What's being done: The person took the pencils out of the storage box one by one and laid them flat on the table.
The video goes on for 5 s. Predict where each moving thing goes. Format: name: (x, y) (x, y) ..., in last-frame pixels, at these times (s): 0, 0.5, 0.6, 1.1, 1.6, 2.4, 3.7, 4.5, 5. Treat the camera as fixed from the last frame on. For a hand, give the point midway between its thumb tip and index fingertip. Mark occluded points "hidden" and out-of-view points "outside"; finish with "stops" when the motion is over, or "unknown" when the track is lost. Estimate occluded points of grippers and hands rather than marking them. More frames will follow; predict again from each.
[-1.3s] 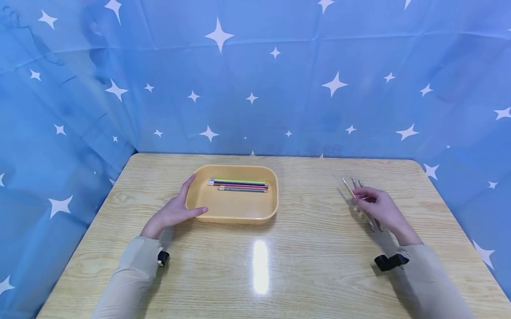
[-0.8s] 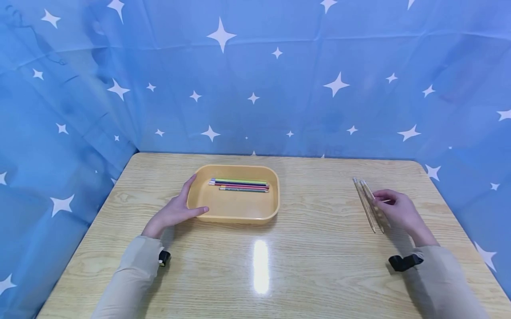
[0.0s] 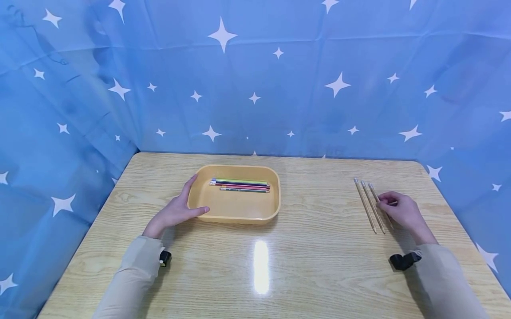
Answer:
right hand: (385, 200) (384, 201) (384, 201) (382, 192) (357, 194) (315, 199) (267, 190) (252, 191) (248, 190)

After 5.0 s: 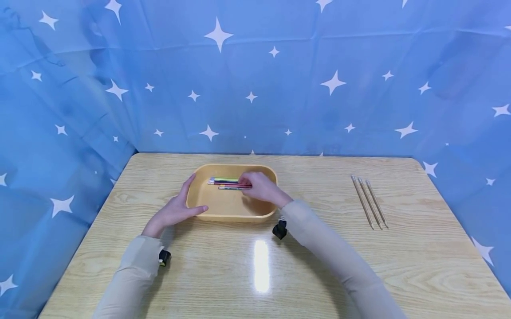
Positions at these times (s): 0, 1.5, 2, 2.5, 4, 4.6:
teal pencil: (241, 189) (240, 192) (240, 193) (239, 194) (245, 181) (261, 179)
right hand: (246, 188) (242, 193) (244, 195) (244, 195) (251, 184) (267, 180)

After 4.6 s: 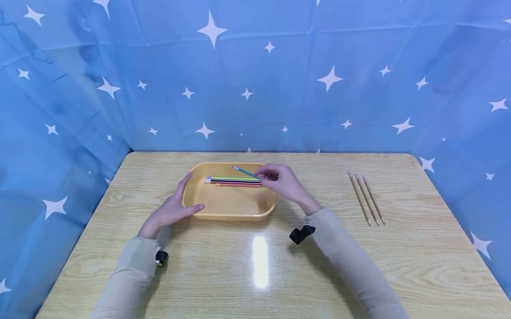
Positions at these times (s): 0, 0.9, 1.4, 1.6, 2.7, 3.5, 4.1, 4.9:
teal pencil: (257, 177) (296, 178) (322, 184) (331, 184) (355, 191) (354, 192) (353, 193) (351, 198)
right hand: (264, 178) (302, 178) (329, 182) (338, 183) (366, 191) (363, 193) stops

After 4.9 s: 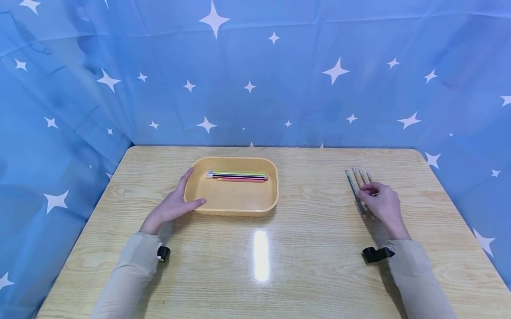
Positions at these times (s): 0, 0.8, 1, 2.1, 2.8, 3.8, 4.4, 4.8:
right hand: (367, 191) (344, 191) (335, 191) (290, 180) (270, 174) (251, 179) (245, 181) (244, 184)

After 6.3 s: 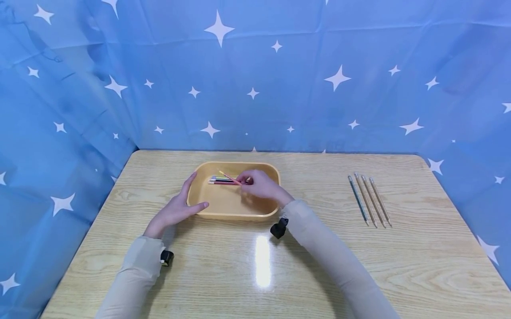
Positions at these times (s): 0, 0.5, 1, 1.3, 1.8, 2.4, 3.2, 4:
pink pencil with yellow eraser: (240, 184) (242, 183) (246, 181) (251, 182) (266, 182) (294, 186) (325, 193) (360, 194)
right hand: (244, 187) (245, 184) (249, 183) (255, 183) (270, 183) (297, 186) (328, 192) (366, 193)

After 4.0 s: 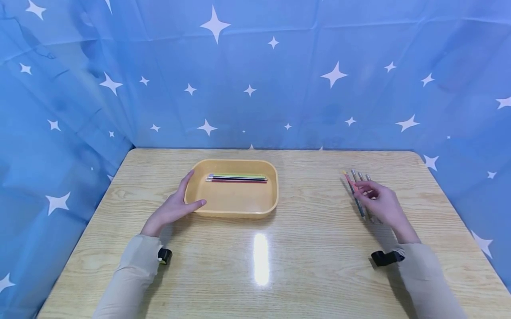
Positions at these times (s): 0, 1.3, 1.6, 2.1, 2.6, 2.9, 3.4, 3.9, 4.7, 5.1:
pink pencil with yellow eraser: (357, 191) (385, 199) stops
right hand: (362, 189) (389, 196) (390, 196) (390, 191) (371, 186) (363, 189) (353, 191) (322, 185) (274, 173) (258, 177)

